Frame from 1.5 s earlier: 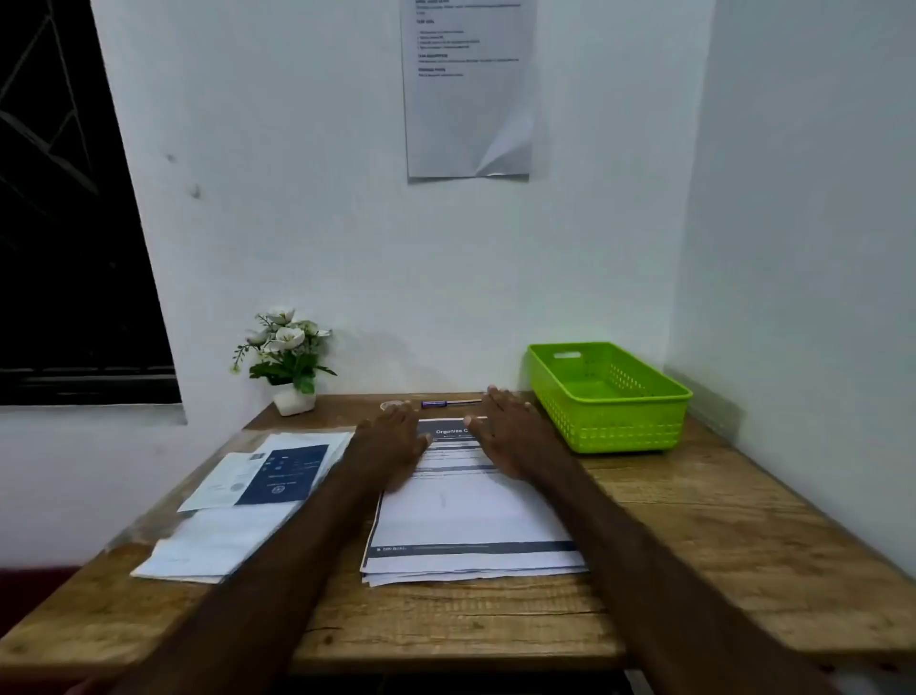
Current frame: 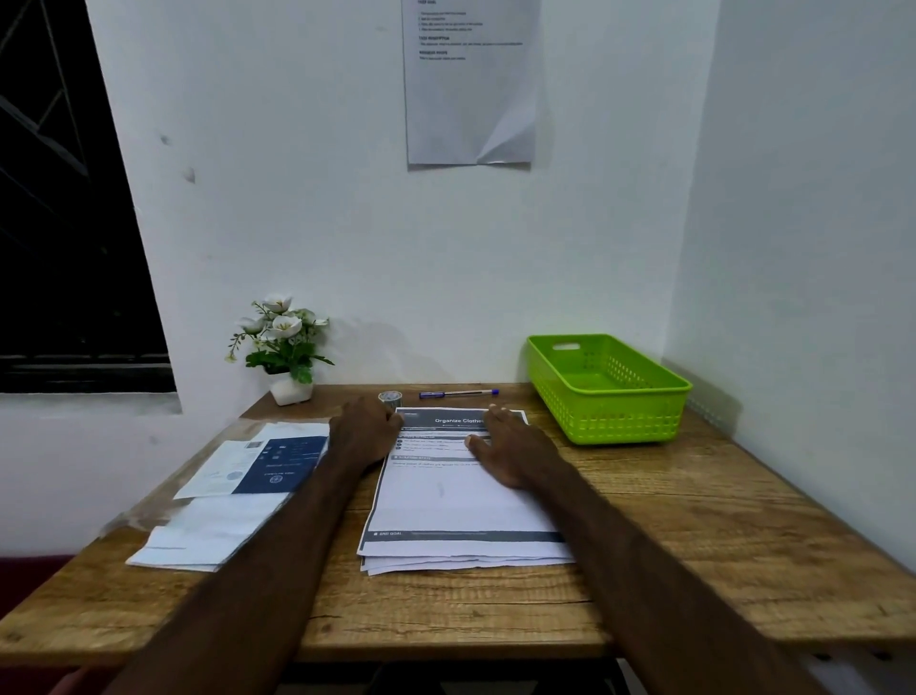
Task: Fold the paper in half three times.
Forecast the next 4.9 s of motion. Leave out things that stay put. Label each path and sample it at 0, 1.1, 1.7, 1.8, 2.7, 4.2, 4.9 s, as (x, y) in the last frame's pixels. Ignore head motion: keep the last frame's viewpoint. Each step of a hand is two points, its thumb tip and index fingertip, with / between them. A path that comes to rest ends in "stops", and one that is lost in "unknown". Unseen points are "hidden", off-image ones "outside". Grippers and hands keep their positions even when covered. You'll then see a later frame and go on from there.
printed paper sheet titled Organize Clothes: (458, 480) (453, 455) (453, 427) (454, 416) (442, 407) (446, 412) (453, 400)
left hand: (400, 415)/(388, 434) (389, 398)/(387, 402) (412, 384)/(417, 384) (410, 391)/(420, 387) (374, 355)/(402, 359) (387, 346)/(399, 347) (410, 376)/(418, 377)
right hand: (471, 436)/(486, 413) (480, 380)/(505, 329) (513, 349)/(507, 336) (518, 341)/(511, 328) (505, 358)/(481, 344) (494, 344)/(493, 349) (520, 344)/(512, 336)

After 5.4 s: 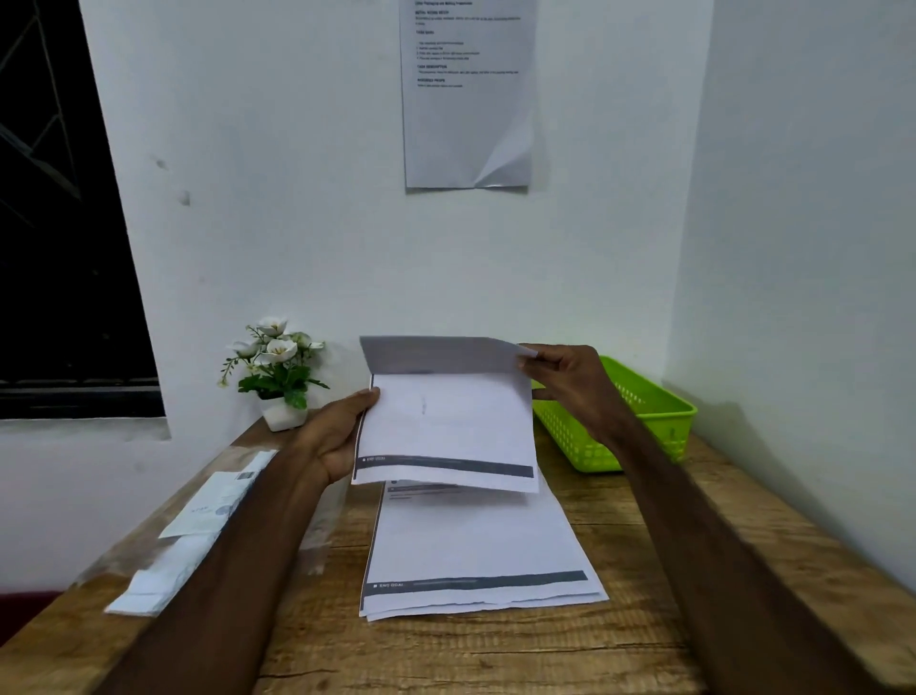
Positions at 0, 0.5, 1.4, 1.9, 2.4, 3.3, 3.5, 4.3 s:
printed paper sheet titled Organize Clothes: (447, 411) (434, 406) (443, 431) (445, 419) (450, 411) (435, 406) (439, 409) (455, 448)
left hand: (384, 396)/(401, 400) (366, 364)/(391, 374) (394, 371)/(404, 376) (382, 365)/(395, 367) (383, 364)/(399, 366) (364, 370)/(395, 390) (383, 391)/(395, 387) (422, 379)/(435, 391)
right hand: (523, 364)/(510, 349) (527, 380)/(489, 363) (416, 361)/(418, 371) (512, 375)/(512, 382) (512, 386)/(501, 375) (536, 409)/(495, 391) (532, 410)/(494, 395) (437, 388)/(471, 414)

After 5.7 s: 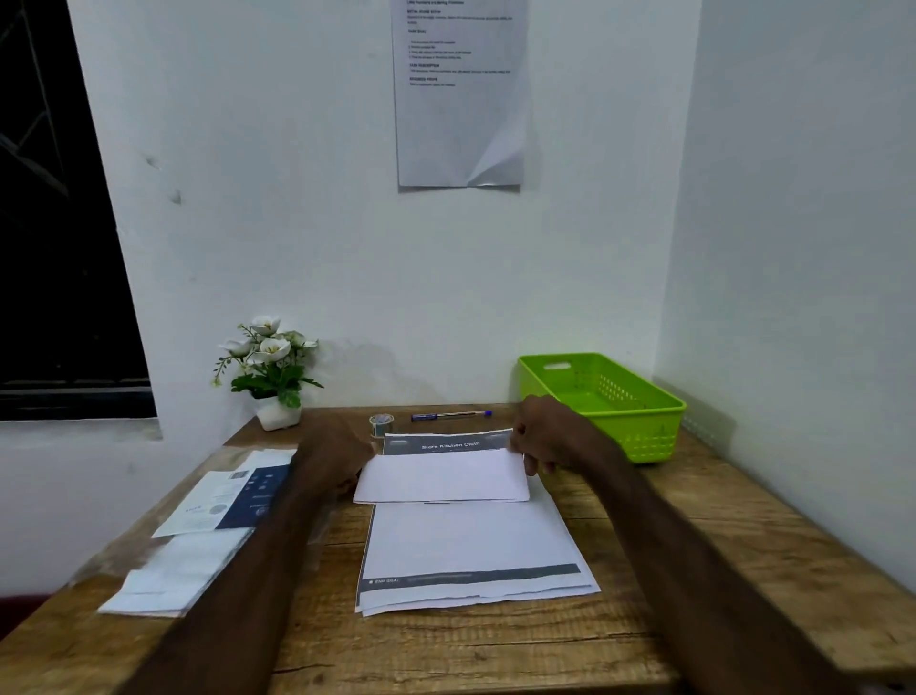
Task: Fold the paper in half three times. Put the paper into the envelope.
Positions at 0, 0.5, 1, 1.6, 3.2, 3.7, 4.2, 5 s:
white envelope: (180, 567) (180, 567) (180, 567) (180, 567) (217, 428) (370, 378) (420, 403) (356, 466)
left hand: (364, 441)/(360, 455) (383, 476)/(361, 462) (378, 410)/(370, 426) (254, 431)/(259, 428) unknown
right hand: (524, 446)/(531, 461) (518, 450)/(516, 433) (451, 435)/(455, 441) (260, 575)/(260, 554) (334, 283)/(328, 290) (470, 298)/(463, 295) (510, 321)/(483, 333) (460, 475)/(462, 497)

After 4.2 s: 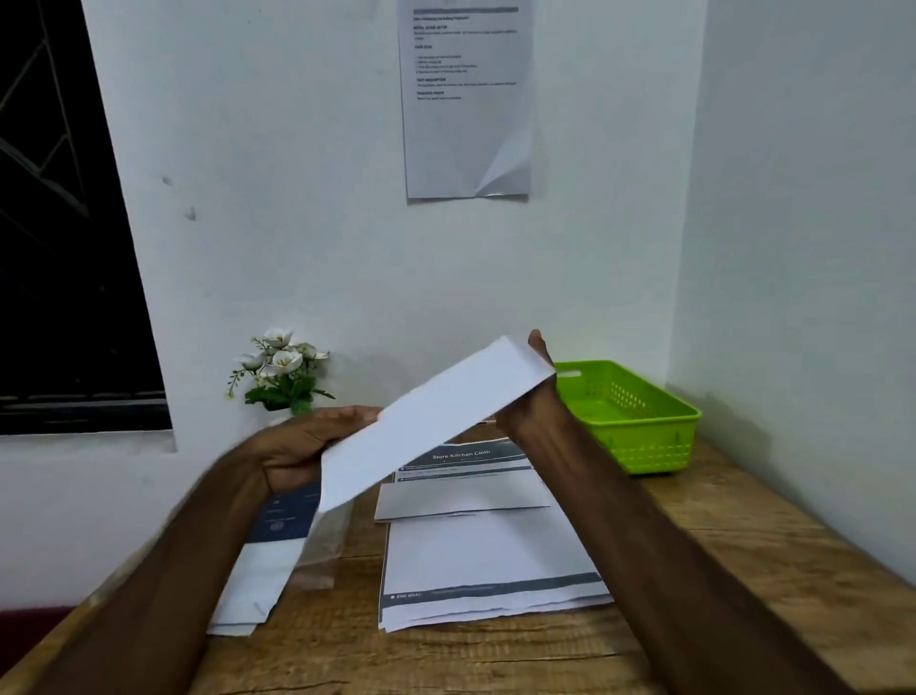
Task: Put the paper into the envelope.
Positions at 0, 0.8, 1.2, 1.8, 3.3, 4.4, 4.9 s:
printed paper sheet titled Organize Clothes: (462, 496) (462, 496) (462, 496) (462, 496) (491, 497) (489, 493) (473, 508)
white envelope: (432, 416) (369, 479) (383, 493) (358, 485) (356, 478) (358, 481) (346, 480)
left hand: (379, 424)/(393, 429) (340, 442)/(337, 441) (443, 474)/(431, 463) (476, 496)/(441, 473) (460, 490)/(440, 466) (450, 482)/(434, 467) (424, 480)/(416, 487)
right hand: (520, 331)/(494, 343) (473, 486)/(475, 509) (467, 489)/(473, 509) (505, 472)/(517, 474) (502, 484)/(511, 470) (503, 487)/(501, 480) (487, 447)/(507, 445)

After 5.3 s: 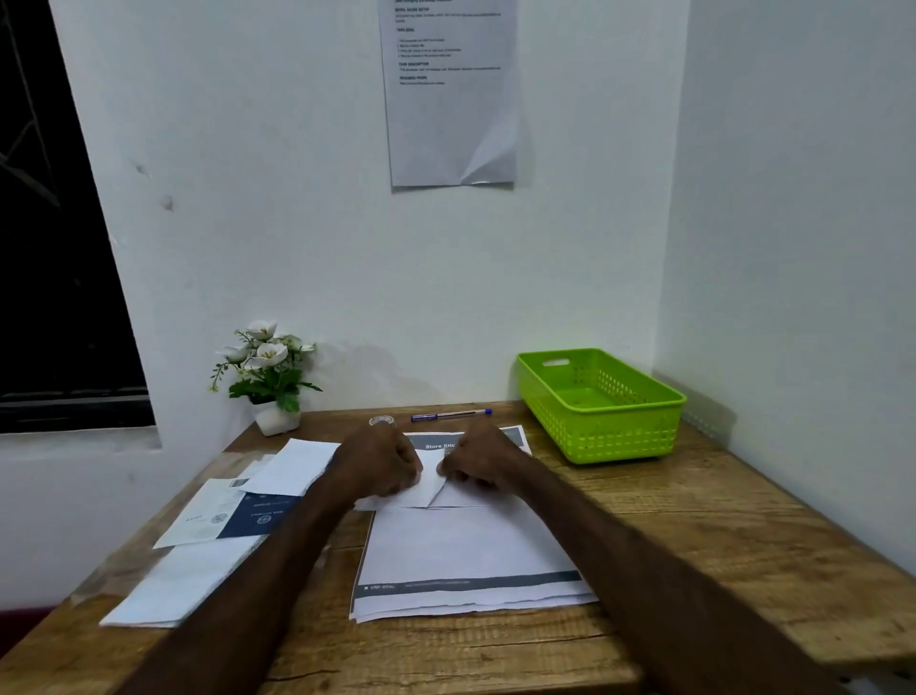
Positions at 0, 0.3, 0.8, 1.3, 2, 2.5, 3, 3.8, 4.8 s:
printed paper sheet titled Organize Clothes: (461, 496) (461, 496) (461, 496) (461, 496) (461, 491) (485, 417) (493, 413) (479, 417) (456, 430)
white envelope: (328, 471) (332, 461) (331, 461) (327, 461) (334, 463) (332, 460) (333, 460) (337, 460) (329, 448)
left hand: (408, 475)/(412, 484) (437, 440)/(417, 443) (440, 445)/(413, 442) (411, 454)/(402, 464) (407, 455)/(404, 450) (403, 444)/(399, 436) (417, 436)/(399, 441) (406, 455)/(404, 451) (404, 425)/(399, 425)
right hand: (438, 472)/(455, 474) (442, 438)/(435, 443) (442, 435)/(436, 440) (460, 435)/(456, 445) (494, 504)/(514, 474) (534, 368)/(529, 365) (551, 367)/(539, 370) (543, 376)/(528, 385) (500, 423)/(493, 426)

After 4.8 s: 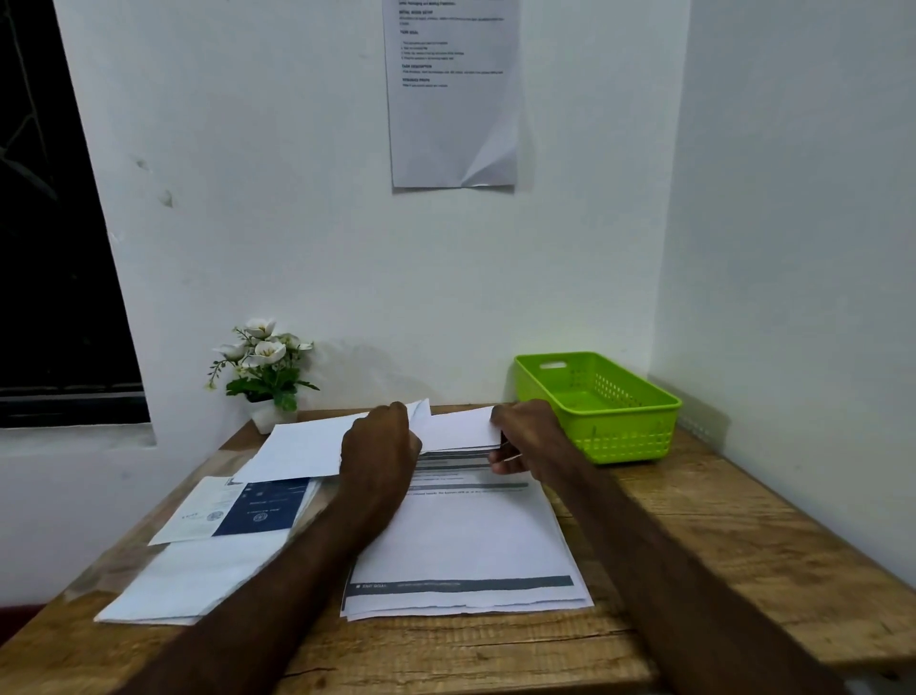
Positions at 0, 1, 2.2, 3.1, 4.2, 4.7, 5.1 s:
white envelope: (326, 447) (336, 449) (351, 469) stops
left hand: (402, 425)/(396, 425) (419, 439)/(415, 445) (438, 477)/(439, 486) (452, 488)/(456, 485) (447, 493)/(457, 485) (439, 442)/(431, 444) (459, 449)/(449, 455)
right hand: (497, 424)/(491, 427) (461, 431)/(465, 430) (485, 474)/(484, 478) (453, 458)/(474, 451) (462, 449)/(481, 434) (440, 477)/(474, 471) (446, 473)/(477, 468)

